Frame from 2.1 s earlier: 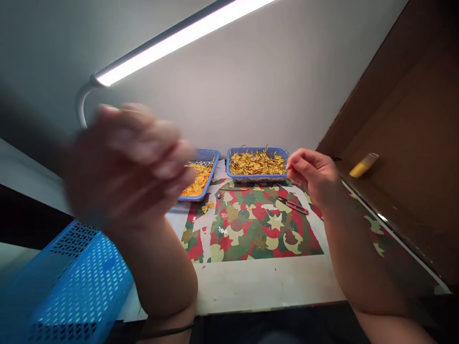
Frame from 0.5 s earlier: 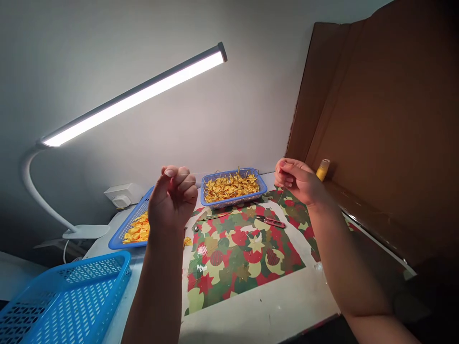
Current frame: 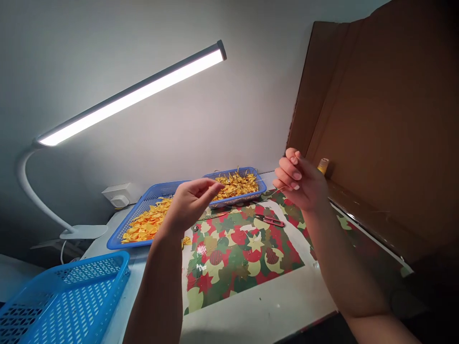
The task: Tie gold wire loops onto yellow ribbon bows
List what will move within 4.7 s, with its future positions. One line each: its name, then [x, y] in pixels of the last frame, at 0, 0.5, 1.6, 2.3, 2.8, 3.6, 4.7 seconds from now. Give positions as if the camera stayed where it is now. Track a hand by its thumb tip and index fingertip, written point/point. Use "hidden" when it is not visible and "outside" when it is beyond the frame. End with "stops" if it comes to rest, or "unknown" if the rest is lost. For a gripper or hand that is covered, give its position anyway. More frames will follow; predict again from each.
thin gold thread: [262, 198] [258, 193] [247, 193] [270, 226] [269, 235] [269, 255] [266, 252]
left hand: [224, 188]/[218, 196] [217, 185]/[187, 212] [188, 183]/[173, 204] [200, 277]/[195, 265] [266, 245]/[274, 257] [266, 254]/[269, 269] [261, 251]/[264, 261]
right hand: [294, 151]/[297, 165] [302, 152]/[302, 171] [295, 159]/[298, 175] [275, 214]/[282, 227] [274, 202]/[271, 211] [268, 255]/[273, 255] [266, 251]/[272, 247]

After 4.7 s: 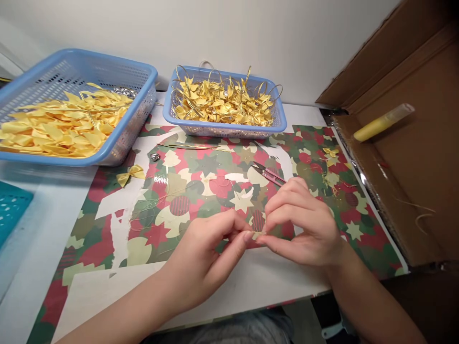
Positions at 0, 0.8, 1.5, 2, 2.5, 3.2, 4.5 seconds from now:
thin gold thread: [256, 236] [252, 230] [253, 233] [251, 236] [250, 228] [236, 214] [256, 230]
left hand: [249, 232]/[249, 249] [244, 229]/[246, 242] [242, 229]/[243, 245] [237, 228]/[241, 244] [236, 227]/[217, 253] [209, 216]/[186, 232] [259, 231]/[257, 243]
right hand: [257, 234]/[270, 235] [252, 233]/[264, 231] [252, 235]/[263, 239] [251, 248]/[262, 244] [260, 228]/[267, 228] [267, 210]/[270, 213] [254, 219]/[258, 227]

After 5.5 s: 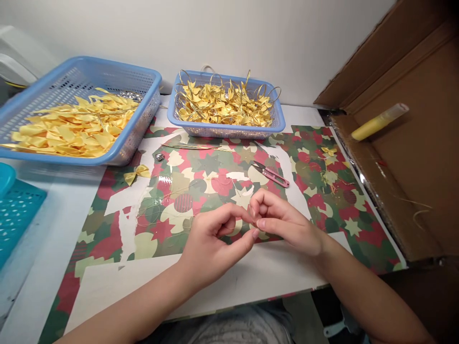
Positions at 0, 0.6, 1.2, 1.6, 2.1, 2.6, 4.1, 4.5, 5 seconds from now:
thin gold thread: [257, 226] [252, 222] [245, 213] [247, 217] [248, 220] [250, 222] [248, 218] [250, 220] [244, 219]
left hand: [250, 228]/[250, 228] [247, 221]/[246, 230] [245, 204]/[234, 222] [241, 211]/[245, 218] [253, 222]/[245, 221] [252, 220]/[244, 233] [245, 209]/[237, 225] [248, 219]/[230, 239] [233, 203]/[221, 234]
right hand: [255, 220]/[258, 220] [253, 220]/[258, 220] [248, 217]/[262, 230] [252, 214]/[266, 228] [250, 217]/[264, 233] [251, 220]/[263, 233] [250, 220]/[268, 232] [252, 215]/[269, 226] [248, 212]/[268, 225]

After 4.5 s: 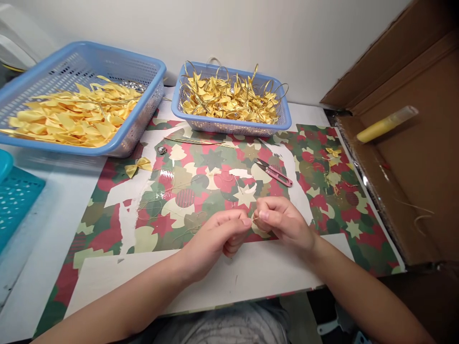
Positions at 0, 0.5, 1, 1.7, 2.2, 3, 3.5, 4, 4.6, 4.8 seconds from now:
thin gold thread: [253, 218] [247, 217] [248, 222] [249, 222] [250, 221] [258, 218] [250, 214] [253, 208] [250, 215] [251, 224]
left hand: [252, 216]/[232, 236] [237, 200]/[224, 231] [241, 202]/[223, 227] [240, 199]/[231, 226] [236, 196]/[229, 223] [247, 220]/[236, 240] [241, 215]/[223, 242] [231, 207]/[220, 235] [250, 223]/[247, 231] [250, 228]/[235, 244]
right hand: [256, 212]/[272, 224] [252, 209]/[271, 224] [260, 198]/[279, 220] [260, 207]/[281, 226] [271, 203]/[285, 226] [294, 192]/[298, 222] [261, 207]/[263, 208] [258, 210]/[284, 225] [254, 210]/[282, 224] [251, 214]/[281, 226]

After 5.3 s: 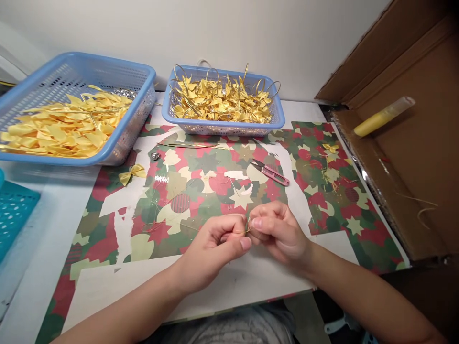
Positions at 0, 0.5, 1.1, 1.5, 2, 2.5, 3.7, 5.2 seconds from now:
pink thread snips: [271, 173] [271, 173] [271, 173] [271, 173] [271, 173] [271, 173] [242, 206] [246, 203]
thin gold thread: [248, 229] [243, 218] [243, 224] [246, 228] [242, 227] [249, 217] [219, 203] [224, 204]
left hand: [254, 238]/[223, 247] [225, 227]/[218, 235] [233, 216]/[241, 230] [243, 223]/[248, 241] [242, 224]/[248, 241] [231, 220]/[230, 239] [219, 202]/[223, 217] [222, 201]/[226, 215]
right hand: [251, 225]/[278, 228] [266, 194]/[281, 212] [342, 182]/[342, 184] [253, 231]/[247, 219] [242, 227]/[252, 230] [261, 206]/[268, 211] [247, 210]/[246, 212] [249, 206]/[247, 209]

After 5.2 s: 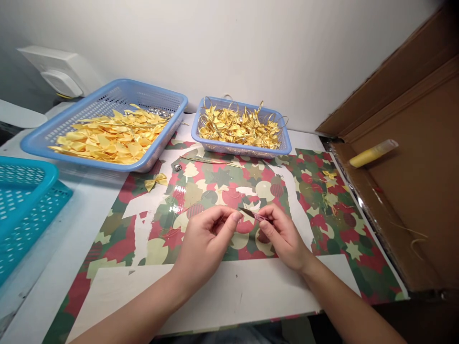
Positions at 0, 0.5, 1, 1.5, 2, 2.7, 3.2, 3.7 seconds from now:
pink thread snips: [257, 217] [273, 195] [277, 197] [277, 197] [277, 197] [277, 197] hidden hidden
thin gold thread: [240, 216] [271, 259] [251, 229] [219, 200] [220, 198] [220, 193] [223, 196] [232, 192]
left hand: [239, 213]/[241, 226] [266, 260]/[277, 261] [247, 223]/[257, 232] [189, 235]/[191, 233] [168, 220]/[168, 179] [213, 197]/[216, 191] [219, 196]/[203, 209] [205, 185]/[188, 196]
right hand: [260, 220]/[257, 223] [274, 196]/[275, 191] [257, 225]/[256, 218] [225, 190]/[226, 196] [226, 192]/[230, 200] [225, 192]/[228, 198] [233, 194]/[236, 202] [275, 197]/[281, 205]

